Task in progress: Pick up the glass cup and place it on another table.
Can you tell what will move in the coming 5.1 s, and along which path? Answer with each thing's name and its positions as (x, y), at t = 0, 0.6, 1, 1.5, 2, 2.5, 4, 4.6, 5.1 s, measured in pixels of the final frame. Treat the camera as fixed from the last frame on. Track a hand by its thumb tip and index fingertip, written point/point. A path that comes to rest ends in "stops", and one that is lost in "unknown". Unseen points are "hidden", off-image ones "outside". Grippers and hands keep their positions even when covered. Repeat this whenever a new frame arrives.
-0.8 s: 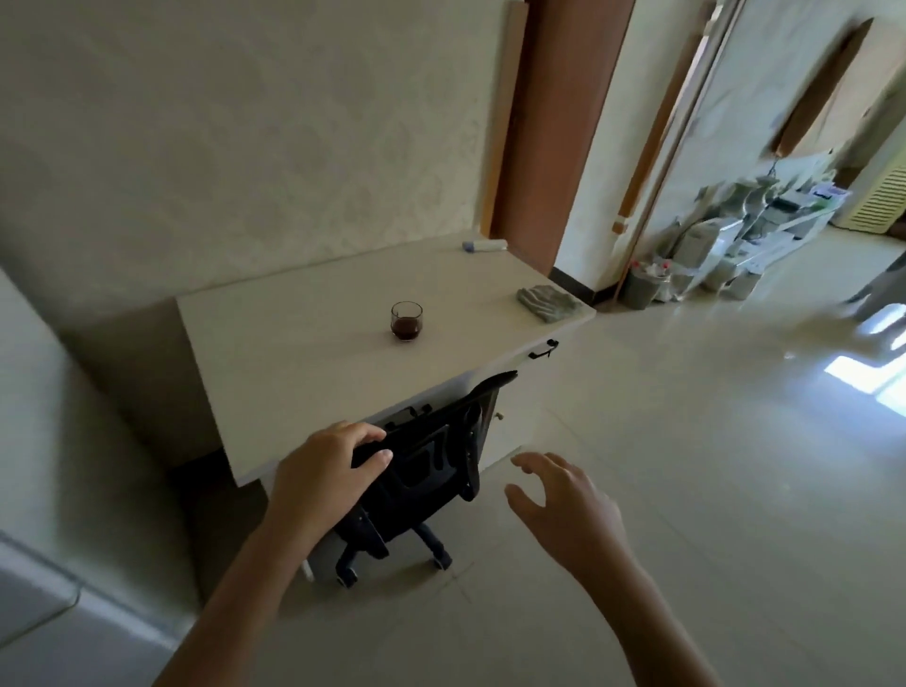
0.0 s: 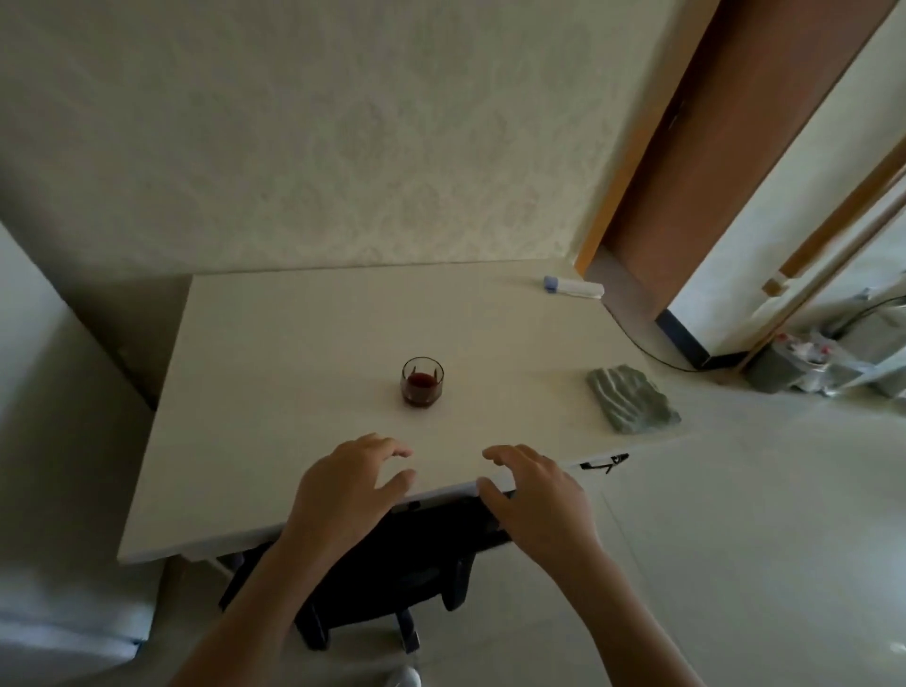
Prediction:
glass cup with dark red drink: (422, 382) (422, 382) (416, 385) (426, 367) (426, 353) (317, 554) hidden hidden hidden
left hand: (416, 464)/(415, 442) (392, 397)/(381, 400) (375, 422)/(358, 425) (364, 438)/(349, 424) (313, 477)/(297, 458) outside unknown
right hand: (482, 470)/(481, 443) (442, 377)/(434, 349) (413, 398)/(405, 362) (426, 382)/(416, 345) (422, 375)/(414, 314) (342, 620)/(265, 536) unknown

